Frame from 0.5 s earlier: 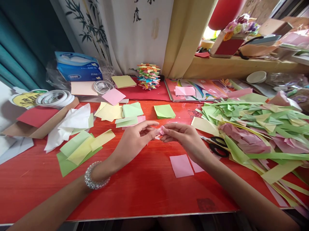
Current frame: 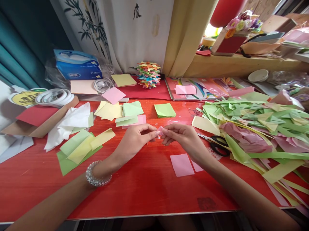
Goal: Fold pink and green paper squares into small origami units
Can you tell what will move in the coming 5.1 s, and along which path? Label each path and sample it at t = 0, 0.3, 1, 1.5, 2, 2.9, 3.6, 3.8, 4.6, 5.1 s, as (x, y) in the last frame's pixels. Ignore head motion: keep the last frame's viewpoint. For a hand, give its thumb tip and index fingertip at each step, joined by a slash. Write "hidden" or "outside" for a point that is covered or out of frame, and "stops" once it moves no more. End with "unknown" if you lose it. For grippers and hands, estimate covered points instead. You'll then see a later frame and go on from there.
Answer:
left hand: (161, 131)/(161, 136) (161, 131)/(162, 136) (162, 135)/(160, 140) (163, 137)/(161, 138) (162, 132)/(162, 136) (160, 130)/(158, 139) (158, 137)/(167, 127) (158, 135)/(165, 129) (161, 129)/(163, 132) (159, 131)/(158, 136)
right hand: (163, 129)/(161, 135) (164, 128)/(162, 137) (162, 132)/(162, 139) (163, 134)/(162, 139) (159, 137)/(161, 147) (157, 140)/(154, 145) (161, 135)/(155, 136) (161, 135)/(153, 135) (161, 135)/(157, 141) (159, 137)/(157, 143)

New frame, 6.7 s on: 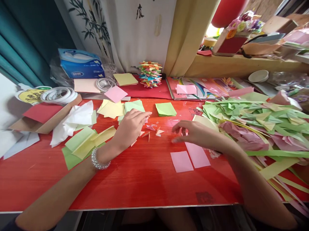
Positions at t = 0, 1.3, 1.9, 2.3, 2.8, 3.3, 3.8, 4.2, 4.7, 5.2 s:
small pink origami unit: (146, 119) hidden hidden (151, 127) (151, 127) (151, 127) (151, 127) hidden hidden hidden
small pink paper square: (182, 161) (165, 130) (209, 88) (210, 101) (211, 114) stops
pink paper sheet: (197, 155) (197, 155) (197, 155) (197, 155) (202, 154) (183, 157) (170, 139) (161, 128) (160, 129) (160, 130)
left hand: (147, 118)/(152, 114) (156, 125)/(159, 141) (153, 121)/(156, 130) (186, 166)/(183, 151) (206, 176)/(191, 159) (189, 174)/(178, 169) (160, 148)/(166, 145) (160, 135)/(160, 131) (157, 130)/(157, 131) (156, 129)/(156, 132)
right hand: (174, 139)/(173, 133) (165, 133)/(167, 139) (218, 97)/(210, 102) (193, 105)/(189, 108) (186, 110)/(182, 115) (175, 122)/(175, 126) (169, 131)/(166, 130) (168, 126)/(160, 124) (166, 129)/(159, 123) (165, 129)/(158, 128)

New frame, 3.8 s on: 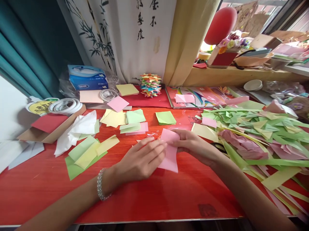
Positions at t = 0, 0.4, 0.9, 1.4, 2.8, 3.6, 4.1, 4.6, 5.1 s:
pink paper sheet: (169, 150) (161, 140) (160, 140) (159, 141) (161, 145) (153, 147) (154, 149) (155, 156) (150, 151)
left hand: (160, 158)/(166, 154) (160, 144)/(160, 140) (157, 140)/(157, 140) (156, 139)/(156, 141) (157, 139)/(157, 144) (153, 136)/(154, 136) (156, 138)/(156, 141) (159, 145)/(161, 143) (147, 134)/(150, 133)
right hand: (169, 141)/(166, 139) (168, 136)/(160, 134) (165, 138)/(159, 133) (165, 139)/(158, 138) (166, 139)/(162, 146) (163, 141)/(160, 146) (162, 141)/(159, 145) (160, 147)/(159, 154) (159, 152)/(156, 160)

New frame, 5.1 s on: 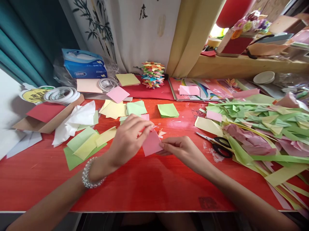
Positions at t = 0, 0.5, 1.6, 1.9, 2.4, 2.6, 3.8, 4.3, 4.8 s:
pink paper sheet: (152, 143) (153, 148) (164, 153) (159, 147) (148, 131) (155, 132) (160, 147) (172, 133) (161, 144)
left hand: (148, 125)/(152, 125) (156, 135)/(160, 139) (158, 139)/(164, 138) (153, 135)/(157, 137) (142, 123)/(146, 123) (147, 122)/(150, 118) (157, 142)/(159, 144) (150, 131)/(150, 133) (168, 155)/(167, 131)
right hand: (161, 145)/(157, 153) (164, 146)/(163, 157) (167, 140)/(160, 141) (167, 138)/(162, 140) (169, 134)/(166, 138) (168, 132)/(163, 132) (169, 139)/(164, 143) (180, 125)/(177, 131) (166, 135)/(167, 118)

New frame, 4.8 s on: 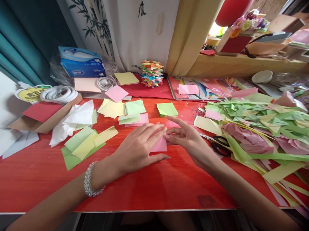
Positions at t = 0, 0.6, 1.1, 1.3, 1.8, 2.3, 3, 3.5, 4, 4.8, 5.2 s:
pink paper sheet: (160, 143) (163, 152) (162, 140) (161, 140) (162, 151) (163, 149) (167, 156) (167, 158) (167, 158) (163, 160) (163, 156)
pink paper half-sheet: hidden hidden hidden hidden hidden hidden hidden hidden hidden (175, 156) (183, 149)
left hand: (167, 155)/(167, 130) (165, 145)/(166, 128) (155, 132)/(159, 128) (158, 135)/(159, 126) (160, 143)/(158, 147) (161, 139)/(161, 135) (155, 166)/(166, 157) (160, 172)/(168, 160) (159, 172)/(167, 160) (159, 175)/(164, 163) (154, 162)/(165, 154)
right hand: (166, 134)/(166, 117) (164, 136)/(160, 122) (167, 133)/(160, 130) (168, 134)/(162, 140) (164, 141)/(160, 148) (166, 137)/(164, 146) (177, 164)/(167, 152) (176, 164)/(166, 151) (176, 164)/(166, 152) (181, 165)/(168, 151) (180, 147)/(174, 133)

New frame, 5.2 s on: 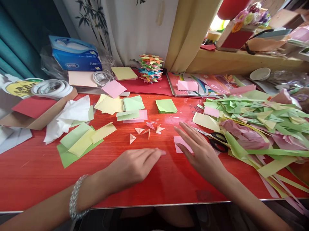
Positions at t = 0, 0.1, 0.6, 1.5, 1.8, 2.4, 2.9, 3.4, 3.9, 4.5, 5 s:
pink paper sheet: (162, 153) (159, 135) (162, 123) (165, 126) (162, 131) (161, 131) (162, 133) (161, 135) (163, 135) (183, 121) (161, 135)
left hand: (153, 158)/(164, 150) (157, 139)/(162, 132) (159, 118)/(157, 117) (153, 128)/(165, 125) (162, 127)/(164, 125) (164, 127)/(163, 127) (162, 125)/(161, 127) (162, 126)/(161, 128) (164, 130)/(162, 138) (166, 140)/(167, 142) (167, 139)/(166, 126)
right hand: (179, 143)/(173, 129) (171, 139)/(165, 127) (168, 120)/(164, 125) (175, 120)/(168, 120) (168, 125)/(165, 116) (166, 127)/(163, 130) (164, 129)/(161, 133) (165, 129)/(163, 136) (164, 129)/(163, 131) (183, 112)/(181, 117) (166, 127)/(163, 118)

